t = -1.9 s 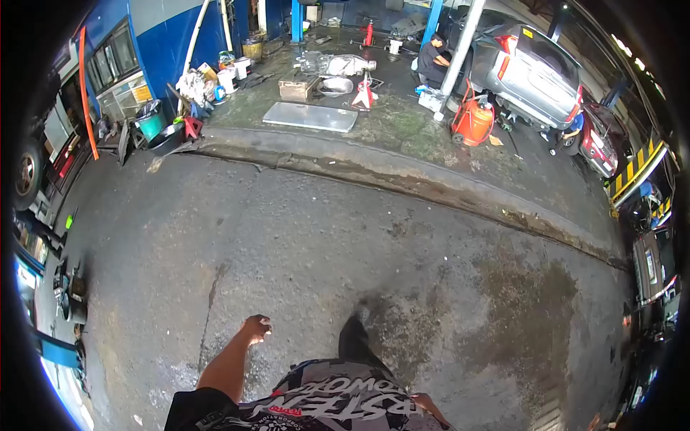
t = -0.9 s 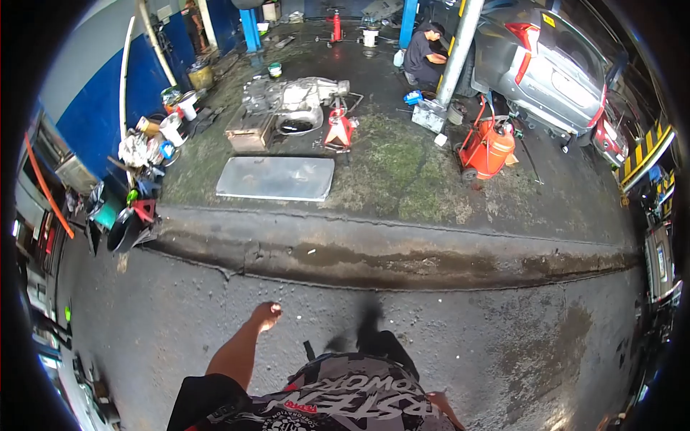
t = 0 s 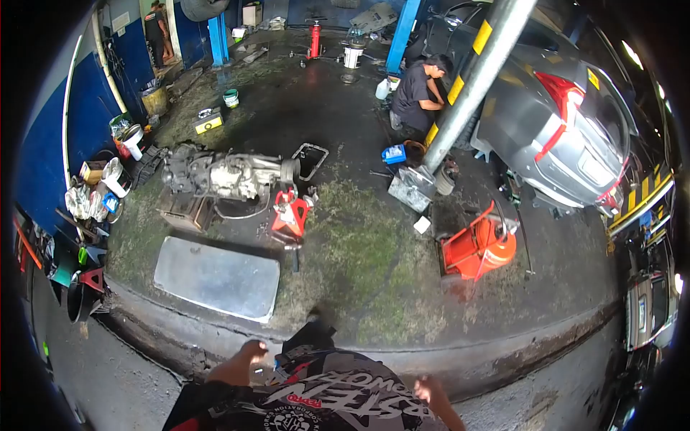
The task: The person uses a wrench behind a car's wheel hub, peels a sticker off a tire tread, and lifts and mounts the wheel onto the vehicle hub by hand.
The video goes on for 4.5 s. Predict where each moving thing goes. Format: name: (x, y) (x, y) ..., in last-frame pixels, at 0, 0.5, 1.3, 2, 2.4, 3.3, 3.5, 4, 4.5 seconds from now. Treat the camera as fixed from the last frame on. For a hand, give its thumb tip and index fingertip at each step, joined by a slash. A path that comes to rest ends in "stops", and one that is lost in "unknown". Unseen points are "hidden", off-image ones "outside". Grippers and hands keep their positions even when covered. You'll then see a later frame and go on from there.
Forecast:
left hand: (270, 352)/(266, 352) (324, 189)/(318, 188) (333, 96)/(329, 99) (345, 76)/(343, 78) (350, 55)/(348, 56) (358, 49)/(356, 51) (360, 45)/(357, 47) (362, 39)/(361, 41) (367, 36)/(366, 37)
right hand: (418, 378)/(417, 381) (419, 280)/(419, 285) (410, 136)/(409, 138) (397, 62)/(396, 64) (391, 74)/(390, 75) (390, 51)/(390, 52) (390, 51)/(390, 53) (385, 44)/(386, 45) (380, 40)/(380, 41)

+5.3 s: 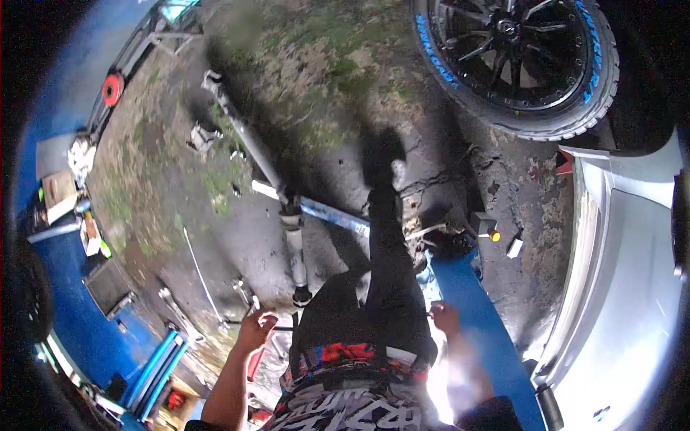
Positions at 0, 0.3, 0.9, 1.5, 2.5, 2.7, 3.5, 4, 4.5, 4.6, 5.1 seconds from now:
black off-road wheel with blue tire lettering: (515, 48) (515, 48) (515, 48) (515, 48) (515, 36) (515, 38) (461, 16) (472, 9) (463, 9) stops
left hand: (275, 319)/(270, 312) (260, 206)/(259, 199) (222, 17)/(230, 13) unknown
right hand: (432, 305)/(430, 304) (438, 227)/(436, 222) (422, 150)/(420, 150) (412, 20)/(414, 26) outside outside outside unknown

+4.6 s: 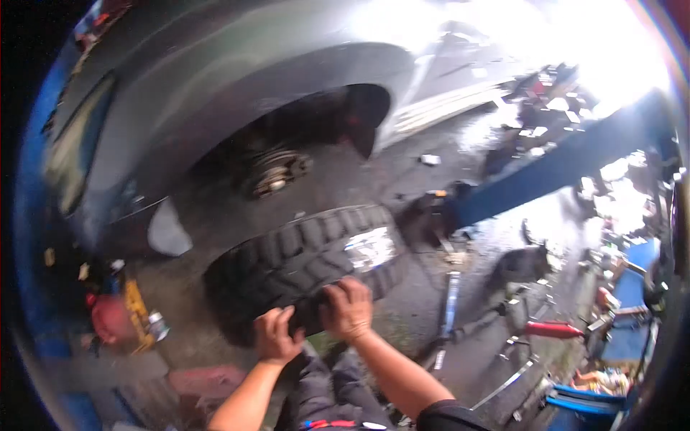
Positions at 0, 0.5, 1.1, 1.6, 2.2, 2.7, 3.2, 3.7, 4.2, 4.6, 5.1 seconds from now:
black off-road wheel with blue tire lettering: (305, 274) (308, 275) (306, 280) (305, 278) (306, 286) (313, 296) (308, 295) (294, 303) (275, 303) (266, 301) (272, 308)
left hand: (302, 328)/(289, 309) (307, 328)/(292, 309) (305, 328)/(292, 308) (301, 329)/(288, 309) (306, 247)/(298, 229) (304, 247)/(296, 227) (279, 253)/(272, 235) (228, 276)/(223, 260) (244, 334)/(221, 312) (254, 352)/(225, 323) (231, 352)/(198, 325)
right hand: (327, 307)/(329, 288) (331, 306)/(333, 285) (329, 306)/(331, 285) (327, 307)/(329, 286) (337, 299)/(336, 280) (306, 208)/(294, 208) (358, 187)/(351, 177) (361, 306)/(372, 276) (333, 326)/(332, 298) (312, 331)/(310, 306) (322, 331)/(316, 307)

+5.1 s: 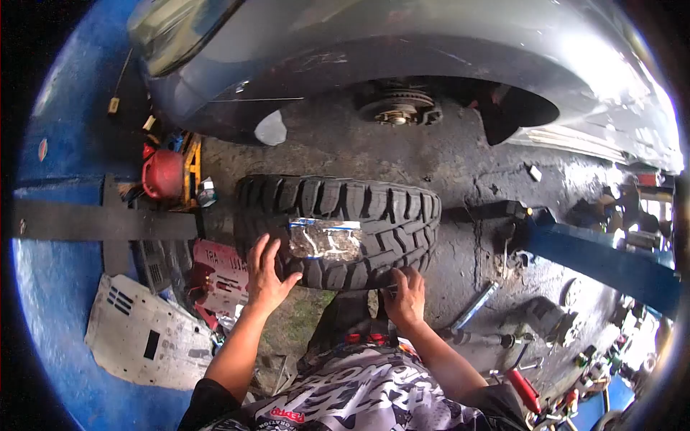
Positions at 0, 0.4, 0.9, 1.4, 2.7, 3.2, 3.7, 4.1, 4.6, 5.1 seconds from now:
long steel wrench: (505, 256) (505, 256) (505, 256) (505, 256) (505, 256) (506, 250) (490, 256) (482, 253) (483, 253) (498, 242)
left hand: (297, 276)/(277, 241) (302, 275)/(281, 241) (312, 277)/(295, 243) (330, 279)/(314, 244) (482, 291)/(483, 268) (487, 289)/(482, 277) (494, 286)/(489, 277) (491, 284)/(484, 276) (491, 283)/(484, 276) (493, 286)/(490, 284)
right hand: (388, 292)/(397, 270) (397, 291)/(413, 267) (393, 298)/(410, 273) (408, 299)/(425, 277) (522, 301)/(526, 296) (507, 259)/(512, 258) (499, 260)/(502, 258) (489, 257)/(491, 254) (487, 254)/(489, 253) (500, 242)/(498, 242)

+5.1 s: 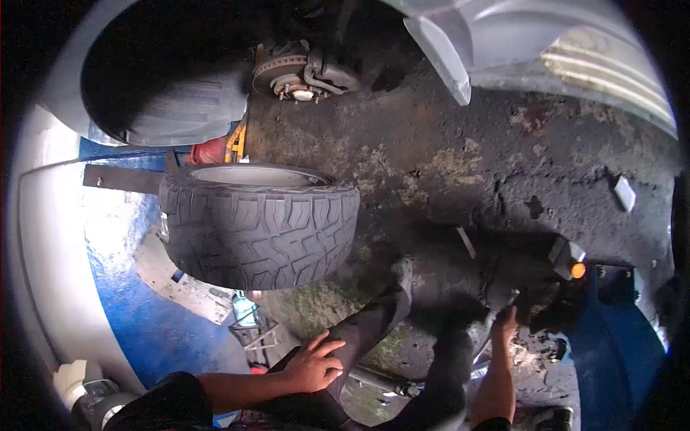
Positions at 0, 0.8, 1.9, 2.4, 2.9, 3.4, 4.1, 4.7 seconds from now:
long steel wrench: (510, 305) (410, 168) (412, 80) (413, 64) (409, 59) (393, 54) (402, 60) (415, 63)
left hand: (338, 374)/(339, 368) (286, 366)/(285, 357) (320, 46)/(307, 34) (334, 34)/(328, 25) unknown
right hand: (505, 309)/(505, 308) (431, 187)/(434, 182) (420, 86)/(417, 78) (427, 71)/(421, 65) (406, 63)/(401, 55) (394, 53)/(391, 49) (409, 63)/(408, 56) (427, 64)/(426, 56)

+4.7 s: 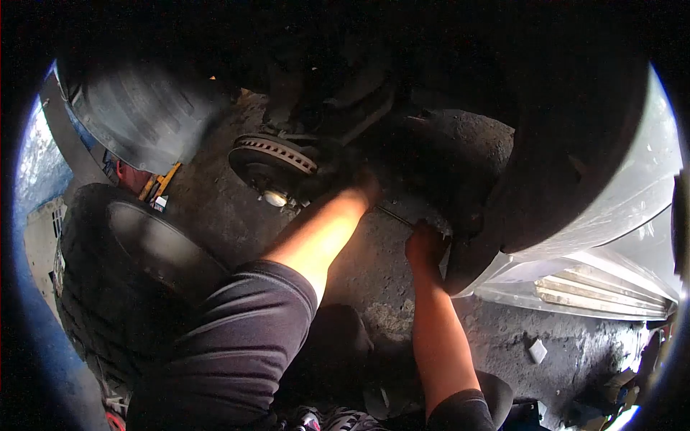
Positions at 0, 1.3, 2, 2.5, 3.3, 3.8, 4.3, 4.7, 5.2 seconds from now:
long steel wrench: (403, 220) (405, 227) (405, 201) (412, 205) (410, 214) (415, 181) (411, 198) (406, 191) (413, 206)
right hand: (419, 232)/(422, 223) (420, 243)/(422, 241) (431, 203)/(434, 192) (444, 207)/(457, 197) (431, 230)/(439, 217) (428, 176)/(436, 169) (442, 201)/(446, 195) (428, 191)/(434, 185) (441, 211)/(441, 206)

